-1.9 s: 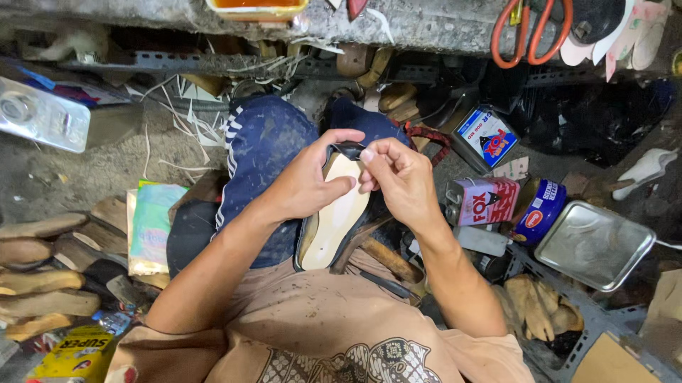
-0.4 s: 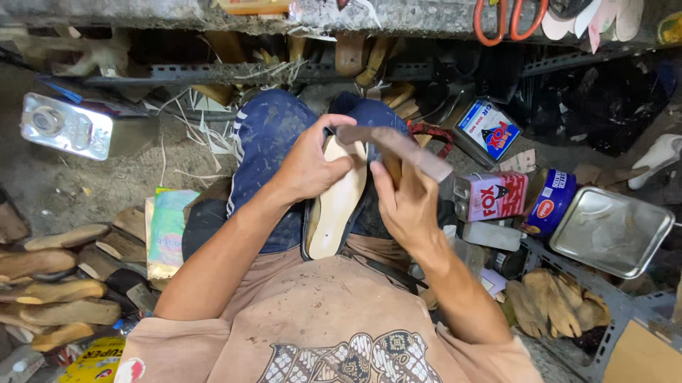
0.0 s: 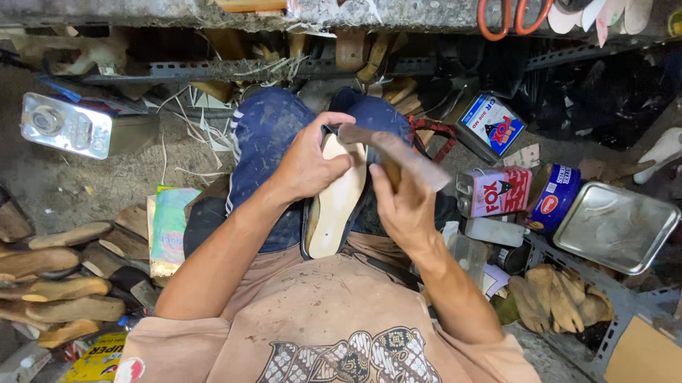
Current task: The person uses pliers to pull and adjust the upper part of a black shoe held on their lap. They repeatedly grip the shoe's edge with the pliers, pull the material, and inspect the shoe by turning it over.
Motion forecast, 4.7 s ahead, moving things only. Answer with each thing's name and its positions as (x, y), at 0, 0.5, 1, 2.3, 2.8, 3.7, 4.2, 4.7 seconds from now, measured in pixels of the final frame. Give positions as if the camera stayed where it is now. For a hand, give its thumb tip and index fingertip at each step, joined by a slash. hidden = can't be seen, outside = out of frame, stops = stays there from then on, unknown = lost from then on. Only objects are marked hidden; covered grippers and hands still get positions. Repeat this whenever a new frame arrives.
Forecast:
black shoe on wooden last: (334, 196) (332, 218) (308, 162) (304, 230) (286, 210) (292, 176) (303, 208) (299, 179)
wooden-handled hammer: (394, 165) (446, 40) (435, 32) stops
dark metal pliers: (392, 271) (392, 271) (392, 271) (375, 299) (360, 242) (336, 235) (344, 265) (336, 227)
left hand: (351, 161)/(354, 122) (348, 186)/(351, 153) (255, 206)/(236, 183) (279, 253)/(293, 195) (321, 234)/(275, 152) (267, 208)/(253, 179) (284, 246)/(279, 228) (278, 207)/(264, 189)
right hand: (373, 162)/(374, 143) (438, 50)/(451, 20) (409, 192)/(415, 195) (381, 333)/(365, 328) (350, 268)/(339, 254) (334, 265)/(329, 254) (340, 289)/(342, 289) (337, 259)/(338, 271)

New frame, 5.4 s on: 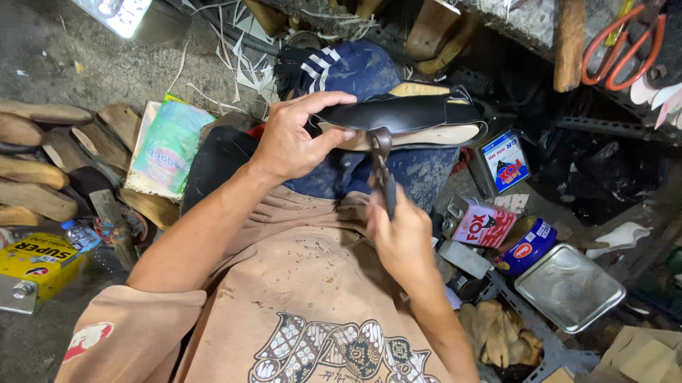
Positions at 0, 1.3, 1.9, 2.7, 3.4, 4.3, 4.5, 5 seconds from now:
black shoe on wooden last: (396, 117) (416, 117) (406, 119) (404, 120) (375, 105) (381, 150) (368, 115) (377, 143)
dark metal pliers: (383, 170) (380, 172) (393, 145) (405, 150) (429, 201) (422, 223) (414, 240) (423, 207)
left hand: (353, 130)/(353, 100) (372, 124)/(377, 100) (363, 122)/(375, 104) (357, 135)/(371, 114) (444, 162)/(450, 115) (416, 150)/(432, 132) (393, 150)/(412, 101) (407, 149)/(427, 127)
right hand: (372, 205)/(370, 197) (381, 199)/(372, 199) (396, 176)/(401, 151) (403, 175)/(414, 147) (421, 220)/(409, 209) (420, 247)/(417, 239) (411, 263)/(411, 257) (419, 232)/(425, 206)

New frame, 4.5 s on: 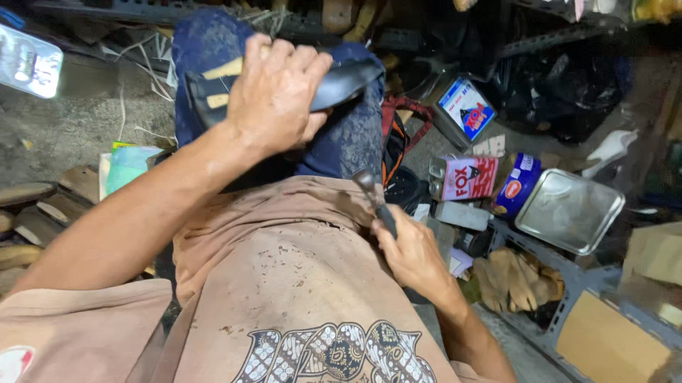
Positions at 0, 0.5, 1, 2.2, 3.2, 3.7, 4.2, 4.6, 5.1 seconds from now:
black shoe on wooden last: (286, 90) (298, 113) (301, 94) (316, 81) (316, 83) (307, 86) (306, 100) (307, 98) (312, 96)
dark metal pliers: (376, 202) (373, 167) (372, 139) (374, 112) (370, 113) (363, 138) (377, 123) (368, 112) (383, 119)
left hand: (324, 118)/(322, 63) (329, 110)/(341, 82) (335, 119)/(338, 79) (347, 87)/(358, 52) (351, 89)/(365, 53) (358, 100)/(354, 72) (350, 91)/(347, 81) (345, 96)/(352, 77) (340, 99)/(365, 70)
right hand: (379, 225)/(380, 220) (376, 191)/(374, 164) (372, 165)/(377, 152) (376, 126)/(368, 137) (368, 126)/(371, 116) (366, 149)/(364, 151) (374, 153)/(398, 111) (375, 139)/(383, 104) (378, 144)/(400, 117)

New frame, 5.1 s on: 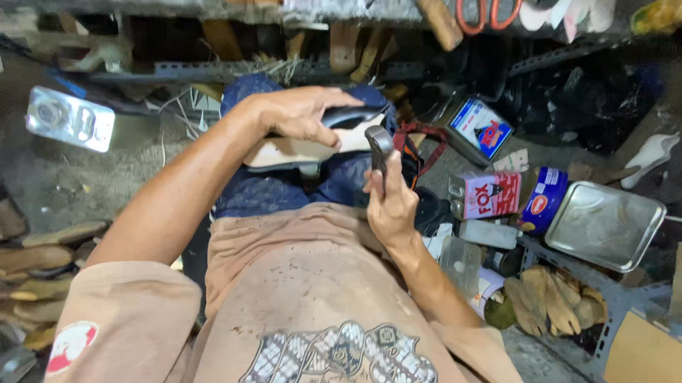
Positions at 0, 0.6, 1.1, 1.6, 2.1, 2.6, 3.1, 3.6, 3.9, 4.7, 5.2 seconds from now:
black shoe on wooden last: (318, 138) (322, 183) (268, 176) (281, 149) (282, 145) (285, 174) (299, 212) (304, 169) (303, 167) (314, 169) (319, 159)
dark metal pliers: (380, 154) (428, 157) (400, 209) (391, 189) (391, 189) (388, 187) (370, 251) (370, 251) (370, 251) (372, 252) (390, 239)
left hand: (340, 141)/(362, 112) (316, 255)/(324, 241) (234, 163)/(279, 122) (252, 127)/(284, 112) (248, 127)/(288, 106) (256, 152)/(299, 115) (299, 180)/(346, 182) (343, 192)/(346, 150) (352, 177)/(350, 149) (314, 127)/(329, 90) (344, 188)/(300, 88)
right hand: (378, 177)/(393, 153) (402, 171)/(406, 168) (394, 212)/(377, 217) (383, 185)/(372, 184) (383, 186)/(371, 187) (382, 186)/(370, 184) (381, 234)/(398, 193) (355, 175)/(362, 150) (356, 172)/(359, 151) (375, 258)/(382, 249) (380, 265)/(357, 248)

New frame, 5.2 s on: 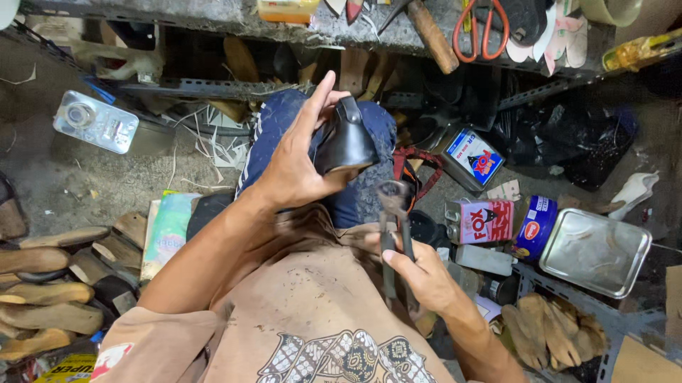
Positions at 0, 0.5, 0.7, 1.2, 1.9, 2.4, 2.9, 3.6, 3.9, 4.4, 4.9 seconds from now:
black shoe on wooden last: (341, 140) (351, 181) (361, 194) (343, 159) (290, 144) (285, 144) (286, 131) (288, 151) (292, 156) (295, 157) (298, 163)
dark metal pliers: (395, 232) (388, 256) (394, 261) (382, 216) (404, 241) (391, 226) stops
left hand: (360, 170)/(330, 78) (357, 204)/(341, 127) (360, 218)/(355, 149) (355, 181)/(333, 104) (251, 121)/(301, 100) (243, 119)/(288, 103) (242, 108)/(297, 94) (251, 127)/(311, 93) (256, 132)/(316, 98) (263, 131)/(320, 101) (271, 140)/(315, 107)
right hand: (386, 255)/(363, 240) (388, 280)/(376, 271) (396, 285)/(380, 279) (377, 229)/(373, 249) (403, 224)/(386, 217) (390, 212)/(377, 207) (392, 211)/(379, 209) (392, 209)/(377, 207) (392, 208)/(376, 206) (391, 207)/(376, 206) (381, 234)/(380, 218)

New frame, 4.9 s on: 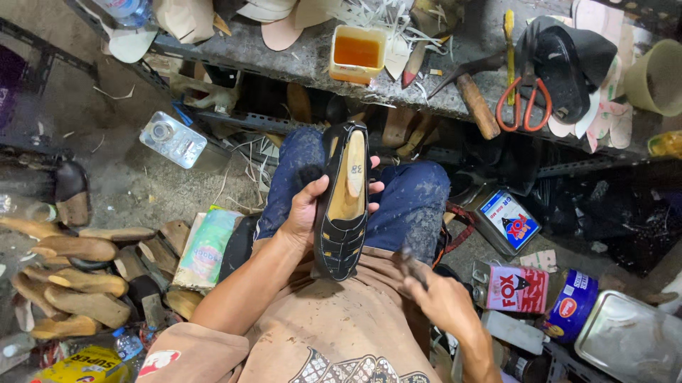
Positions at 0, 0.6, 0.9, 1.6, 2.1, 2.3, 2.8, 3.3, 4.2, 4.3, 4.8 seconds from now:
black shoe on wooden last: (344, 201) (369, 225) (363, 231) (370, 241) (362, 246) (363, 246) (386, 243) (354, 302) (344, 293) (347, 280) (356, 259)
left hand: (326, 179)/(366, 156) (380, 251)/(369, 189) (371, 247)/(360, 202) (361, 285)/(360, 230) (372, 208)/(350, 231) (374, 209)/(351, 231) (377, 194)/(384, 199) (356, 217)/(393, 222) (341, 271)/(383, 259) (347, 262)/(388, 247) (351, 239)/(380, 214)
right hand: (408, 280)/(408, 265) (401, 174)/(363, 176) (389, 200)/(382, 186) (396, 188)/(375, 199) (386, 193)/(368, 204) (390, 196)/(372, 209) (374, 256)/(409, 213) (439, 307)/(423, 269) (414, 249)/(402, 236) (423, 250)/(395, 190) (403, 206)/(408, 179)

